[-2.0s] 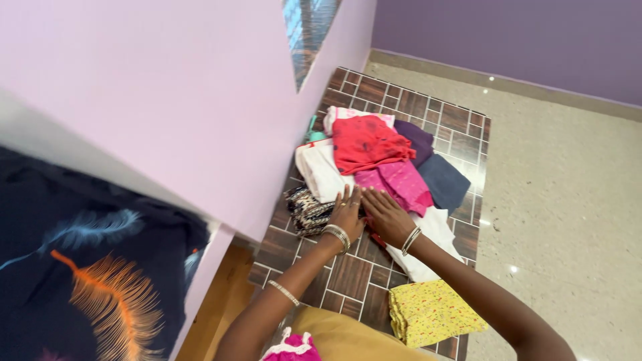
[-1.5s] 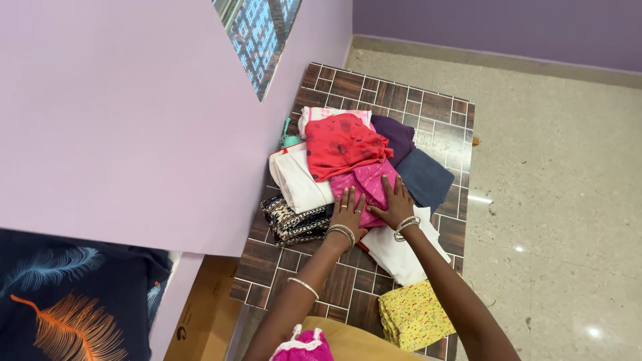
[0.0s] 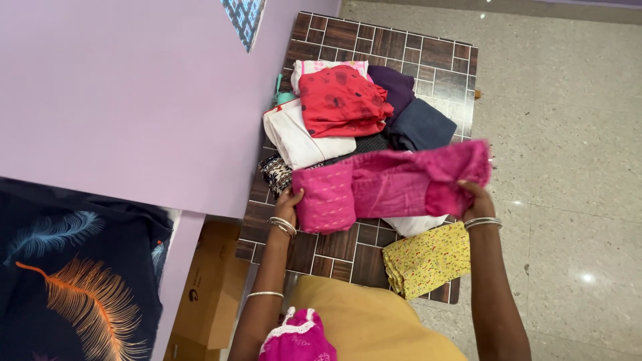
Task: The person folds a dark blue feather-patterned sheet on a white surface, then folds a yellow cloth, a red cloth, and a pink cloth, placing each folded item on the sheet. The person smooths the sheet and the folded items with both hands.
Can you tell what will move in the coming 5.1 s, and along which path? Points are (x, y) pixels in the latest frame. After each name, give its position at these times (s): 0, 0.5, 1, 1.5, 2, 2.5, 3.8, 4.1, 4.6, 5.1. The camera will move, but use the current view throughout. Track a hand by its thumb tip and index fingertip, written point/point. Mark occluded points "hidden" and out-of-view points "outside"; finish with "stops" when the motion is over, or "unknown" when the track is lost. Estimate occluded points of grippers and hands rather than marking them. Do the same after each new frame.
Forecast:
pink patterned garment: (389, 187) (381, 194) (404, 204) (378, 212) (374, 210) (363, 212) (376, 212) stops
left hand: (302, 190)/(301, 181) (343, 210)/(328, 177) (277, 204)/(277, 196) (286, 225)/(252, 203) (302, 241)/(291, 214) (232, 239)/(229, 228) (303, 238)/(282, 204) (309, 243)/(289, 206) stops
right hand: (459, 182)/(461, 179) (436, 197)/(443, 194) (503, 192)/(507, 185) (464, 197)/(468, 196) (372, 208)/(374, 195) (310, 237)/(303, 229) (296, 224)/(297, 199) (298, 233)/(299, 207) stops

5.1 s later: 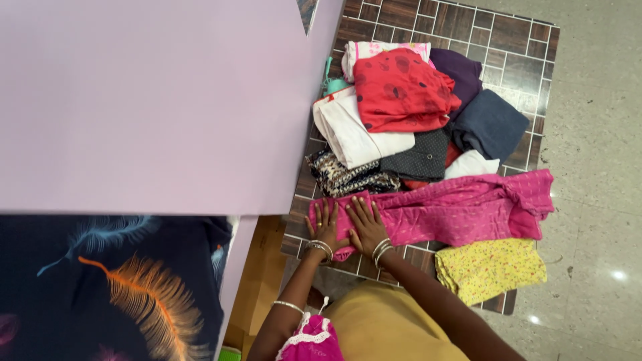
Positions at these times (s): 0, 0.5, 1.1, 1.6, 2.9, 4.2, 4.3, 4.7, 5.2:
pink patterned garment: (431, 214) (436, 217) (436, 217) (437, 215) (430, 212) (408, 216) stops
left hand: (355, 243)/(334, 203) (350, 244)/(336, 205) (356, 240)/(342, 210) (354, 240)/(342, 211) (377, 231)/(376, 213) (381, 230)/(379, 216) stops
right hand: (350, 229)/(348, 204) (350, 224)/(368, 200) (359, 232)/(365, 208) (357, 230)/(363, 204) (540, 198)/(539, 207) (428, 229)/(433, 204) (430, 230)/(434, 206) (428, 231)/(435, 208) (416, 224)/(435, 196)

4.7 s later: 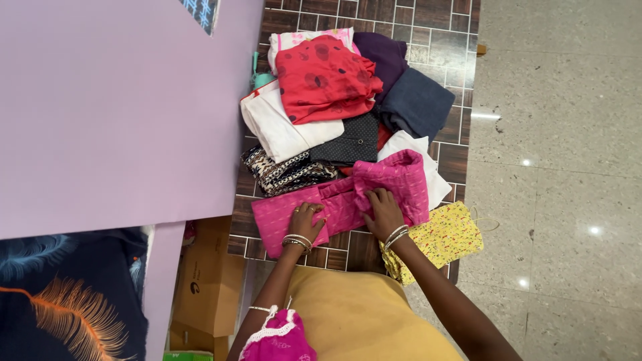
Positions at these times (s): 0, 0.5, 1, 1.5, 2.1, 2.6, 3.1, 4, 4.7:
pink patterned garment: (343, 204) (343, 203) (381, 193) (363, 196) (352, 201) (351, 201) (344, 204) (324, 210) (353, 202)
left hand: (323, 221)/(322, 207) (324, 221)/(322, 207) (323, 221)/(322, 208) (323, 221)/(322, 207) (323, 221)/(322, 208) (323, 222)/(322, 208) (331, 213)/(329, 203) (333, 192)/(340, 190) (282, 223)/(265, 224)
right hand: (365, 215)/(368, 192) (354, 209)/(368, 180) (484, 170)/(490, 160) (453, 178)/(459, 163) (384, 193)/(403, 172) (423, 184)/(446, 175) (400, 194)/(423, 179) (352, 218)/(357, 187) (415, 180)/(427, 170)

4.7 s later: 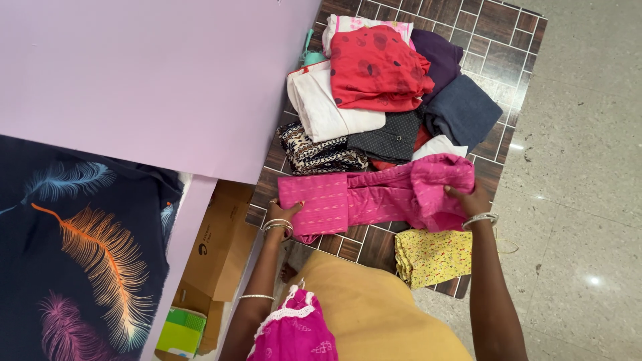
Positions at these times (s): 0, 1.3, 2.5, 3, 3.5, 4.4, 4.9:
pink patterned garment: (376, 198) (397, 206) (371, 205) (350, 197) (361, 197) (346, 200) (347, 202)
left hand: (302, 204)/(284, 202) (358, 214)/(331, 192) (354, 205)/(331, 201) (346, 194)/(339, 192) (348, 185)/(335, 167) (362, 212)/(359, 177) (363, 209)/(361, 176)
right hand: (445, 187)/(457, 180) (436, 203)/(448, 197) (392, 199)/(405, 194) (339, 232)/(350, 196) (341, 210)/(343, 182) (346, 206)/(349, 186) (348, 207)/(349, 185)

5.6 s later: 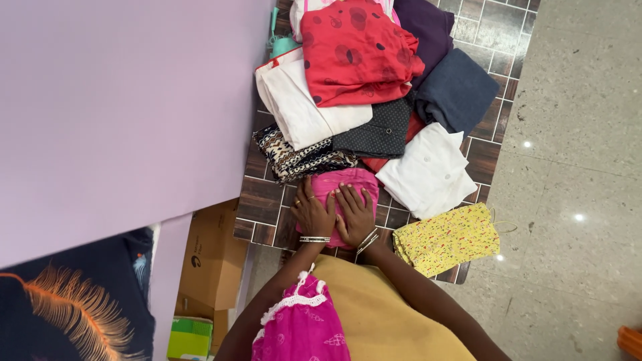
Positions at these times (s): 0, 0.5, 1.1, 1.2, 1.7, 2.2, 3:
pink patterned garment: (339, 206) (341, 205) (347, 207) (346, 214) (308, 253) outside outside
left hand: (331, 193)/(307, 176) (332, 193)/(308, 175) (335, 209)/(305, 193) (332, 215)/(327, 200) (263, 287)/(274, 246) outside outside
right hand: (338, 216)/(338, 190) (338, 215)/(338, 189) (368, 212)/(379, 199) (367, 213)/(372, 204) (360, 228)/(347, 212) (162, 302)/(170, 282) outside

